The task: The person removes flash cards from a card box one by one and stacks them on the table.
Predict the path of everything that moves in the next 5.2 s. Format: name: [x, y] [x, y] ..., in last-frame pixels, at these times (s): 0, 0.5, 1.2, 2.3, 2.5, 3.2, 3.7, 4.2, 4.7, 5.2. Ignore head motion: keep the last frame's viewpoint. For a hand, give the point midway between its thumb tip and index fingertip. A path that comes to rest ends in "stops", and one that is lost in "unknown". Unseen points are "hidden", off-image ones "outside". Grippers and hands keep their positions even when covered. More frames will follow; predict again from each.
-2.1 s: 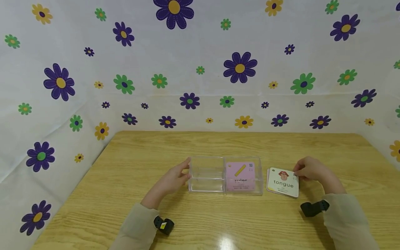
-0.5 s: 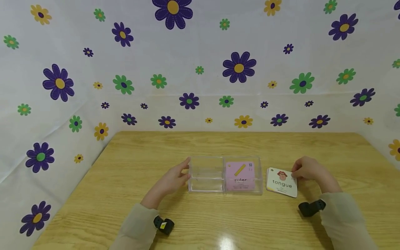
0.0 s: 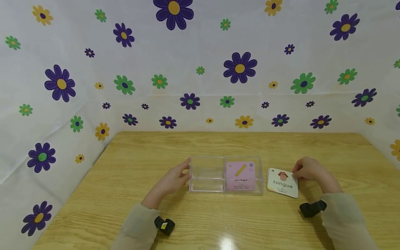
right hand: [281, 173] [282, 173] [281, 171] [273, 163] [272, 161] [259, 158] [252, 159] [246, 163] stops

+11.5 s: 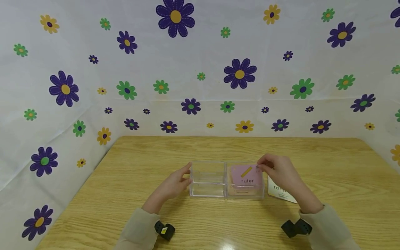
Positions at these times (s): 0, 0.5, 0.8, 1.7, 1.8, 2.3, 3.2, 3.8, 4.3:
pink "ruler" flash card: [247, 176] [247, 174] [248, 173] [251, 171] [251, 171] [254, 170] [259, 169] [262, 169] [264, 170]
right hand: [248, 163] [250, 162] [250, 161] [255, 159] [255, 159] [258, 158] [263, 158] [265, 158] [268, 158]

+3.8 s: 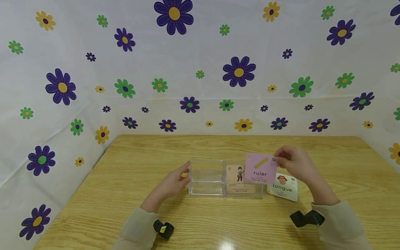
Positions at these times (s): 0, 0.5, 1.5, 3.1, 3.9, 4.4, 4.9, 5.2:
pink "ruler" flash card: [261, 168] [263, 169] [269, 171] [278, 174] [282, 175] [282, 176] stops
right hand: [264, 157] [267, 157] [271, 158] [279, 161] [283, 162] [282, 164] stops

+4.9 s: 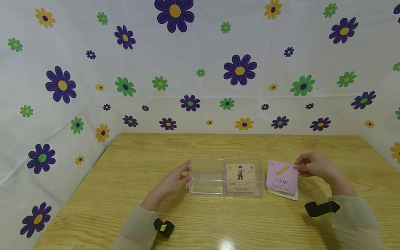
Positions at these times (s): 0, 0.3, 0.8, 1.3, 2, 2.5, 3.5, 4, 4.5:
pink "ruler" flash card: [282, 177] [283, 178] [283, 181] [283, 181] [283, 182] [283, 183] [283, 185] [283, 185] [282, 188]
right hand: [283, 165] [283, 166] [282, 168] [282, 169] stops

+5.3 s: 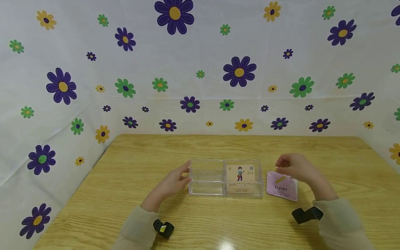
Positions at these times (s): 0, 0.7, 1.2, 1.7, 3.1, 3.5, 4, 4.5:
peach "play the guitar" flash card: [241, 179] [241, 179] [241, 179] [241, 181] [248, 170] [251, 172] [262, 174] [281, 175]
right hand: [265, 166] [248, 166] [244, 166] [244, 165] [253, 159] [256, 159] [266, 160] [282, 159]

